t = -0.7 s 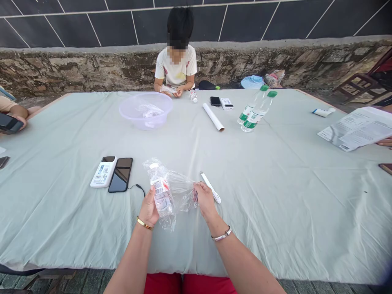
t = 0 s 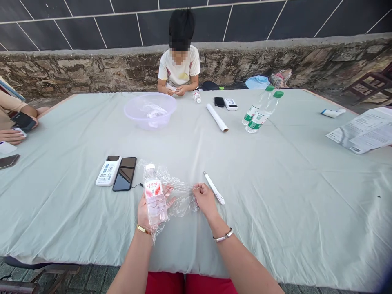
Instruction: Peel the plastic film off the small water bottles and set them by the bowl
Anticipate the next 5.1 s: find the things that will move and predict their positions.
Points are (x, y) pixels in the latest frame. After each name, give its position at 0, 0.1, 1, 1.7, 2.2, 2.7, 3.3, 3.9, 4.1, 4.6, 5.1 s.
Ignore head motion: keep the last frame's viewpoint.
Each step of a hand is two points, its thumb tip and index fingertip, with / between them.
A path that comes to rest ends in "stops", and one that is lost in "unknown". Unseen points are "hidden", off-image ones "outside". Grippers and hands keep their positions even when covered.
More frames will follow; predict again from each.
small water bottle with red label and white cap: (155, 197) (155, 197) (164, 189) (183, 188) (190, 188) (205, 161) (208, 153) stops
clear plastic film: (172, 198) (173, 198) (172, 201) (170, 194) (145, 187) (162, 198) (178, 206) (172, 200) (170, 193) (178, 191) (164, 170)
left hand: (147, 188)/(160, 183) (147, 188)/(160, 182) (155, 182)/(166, 182) (162, 182)/(157, 178) (136, 173)/(134, 171) (166, 190)/(165, 179) (183, 190)/(182, 184) (167, 195)/(163, 203) (160, 200)/(158, 198) (174, 180)/(180, 184) (165, 163)/(162, 161)
right hand: (194, 188)/(194, 189) (194, 188)/(195, 188) (184, 185)/(182, 183) (191, 187)/(179, 188) (194, 188)/(186, 183) (195, 169)/(204, 158) (203, 182)/(201, 159) (194, 188)/(194, 192) (197, 174)/(197, 177) (177, 195)/(176, 193) (205, 165)/(217, 155)

